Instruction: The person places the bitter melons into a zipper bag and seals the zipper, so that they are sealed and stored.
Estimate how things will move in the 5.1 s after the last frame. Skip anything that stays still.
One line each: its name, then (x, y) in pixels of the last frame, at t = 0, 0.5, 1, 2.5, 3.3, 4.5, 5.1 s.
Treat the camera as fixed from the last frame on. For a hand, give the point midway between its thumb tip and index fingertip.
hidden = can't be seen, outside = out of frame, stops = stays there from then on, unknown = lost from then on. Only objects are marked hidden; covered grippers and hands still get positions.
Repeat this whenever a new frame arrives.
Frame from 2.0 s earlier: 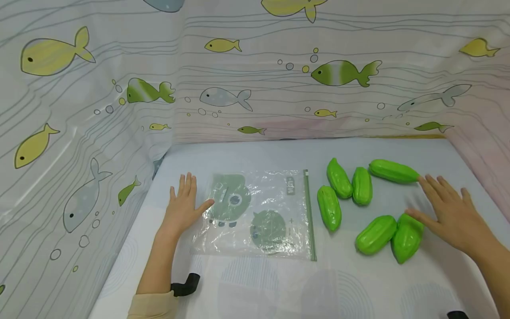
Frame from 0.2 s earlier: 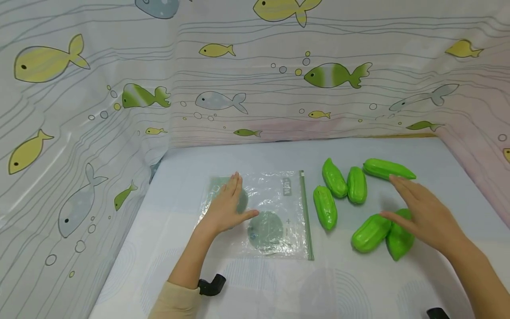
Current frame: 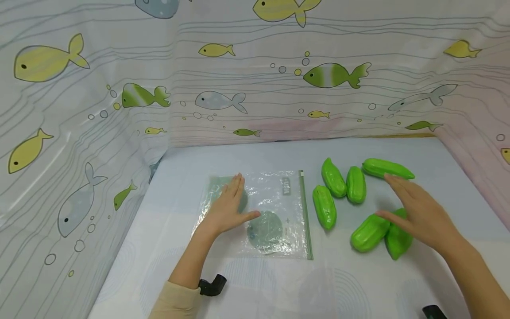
right hand: (378, 196) (367, 197) (359, 198) (329, 202) (315, 209) (293, 223) (298, 222)

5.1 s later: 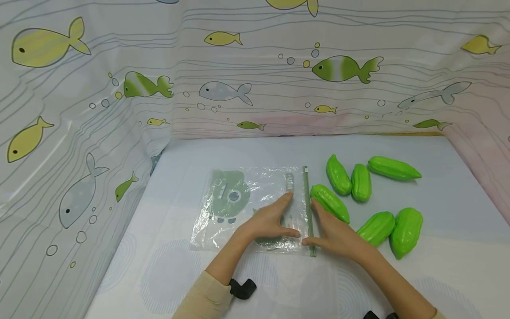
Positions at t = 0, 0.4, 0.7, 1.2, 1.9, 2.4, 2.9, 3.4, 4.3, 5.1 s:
right hand: (303, 220) (300, 220) (298, 220) (294, 226) (298, 221) (299, 215) (302, 208) (299, 212) (303, 210) (320, 204)

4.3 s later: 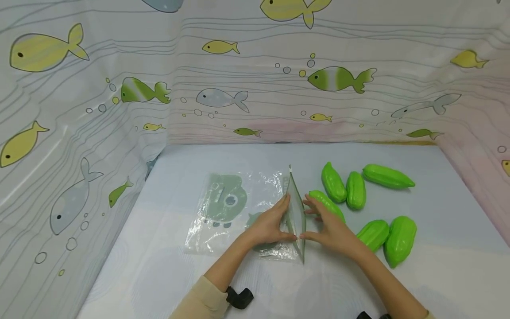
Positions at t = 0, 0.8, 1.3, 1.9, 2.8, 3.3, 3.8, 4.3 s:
green bitter melon: (327, 208) (327, 208) (327, 208) (327, 208) (326, 208) (325, 207) (320, 204) (311, 207)
right hand: (299, 217) (315, 210) (326, 206) (325, 206) (323, 210) (322, 210) (317, 209) (308, 211)

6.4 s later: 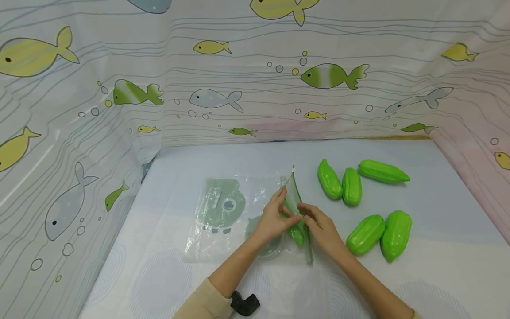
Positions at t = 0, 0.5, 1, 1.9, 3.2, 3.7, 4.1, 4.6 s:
green bitter melon: (293, 227) (280, 231) stops
right hand: (298, 210) (290, 215) (296, 211) (310, 219) (334, 222) (340, 223) (344, 225) (352, 228)

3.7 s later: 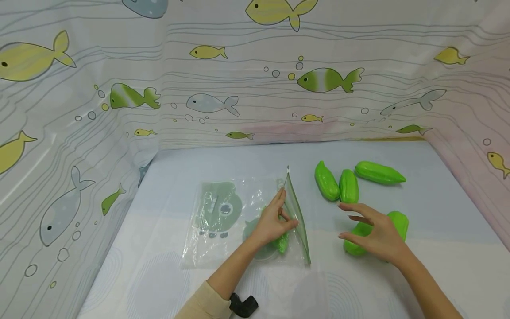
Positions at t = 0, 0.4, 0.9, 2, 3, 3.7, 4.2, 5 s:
right hand: (337, 224) (342, 226) (349, 229) (355, 231) (363, 238) (366, 246) (365, 242) (358, 235)

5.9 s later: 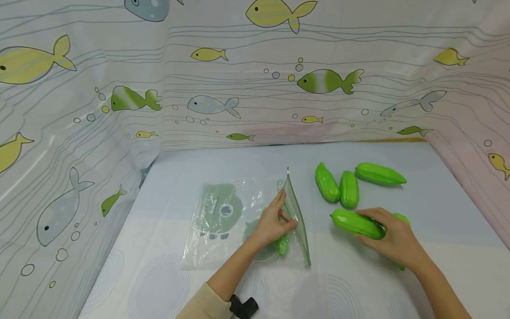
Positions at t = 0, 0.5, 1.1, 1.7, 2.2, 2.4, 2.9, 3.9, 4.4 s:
green bitter melon: (357, 224) (346, 217) (334, 215) (325, 213) (318, 214) (315, 213) (312, 213) (308, 218) (305, 220)
right hand: (354, 227) (344, 219) (331, 217) (322, 216) (314, 216) (312, 216) (308, 216) (304, 220) (304, 222)

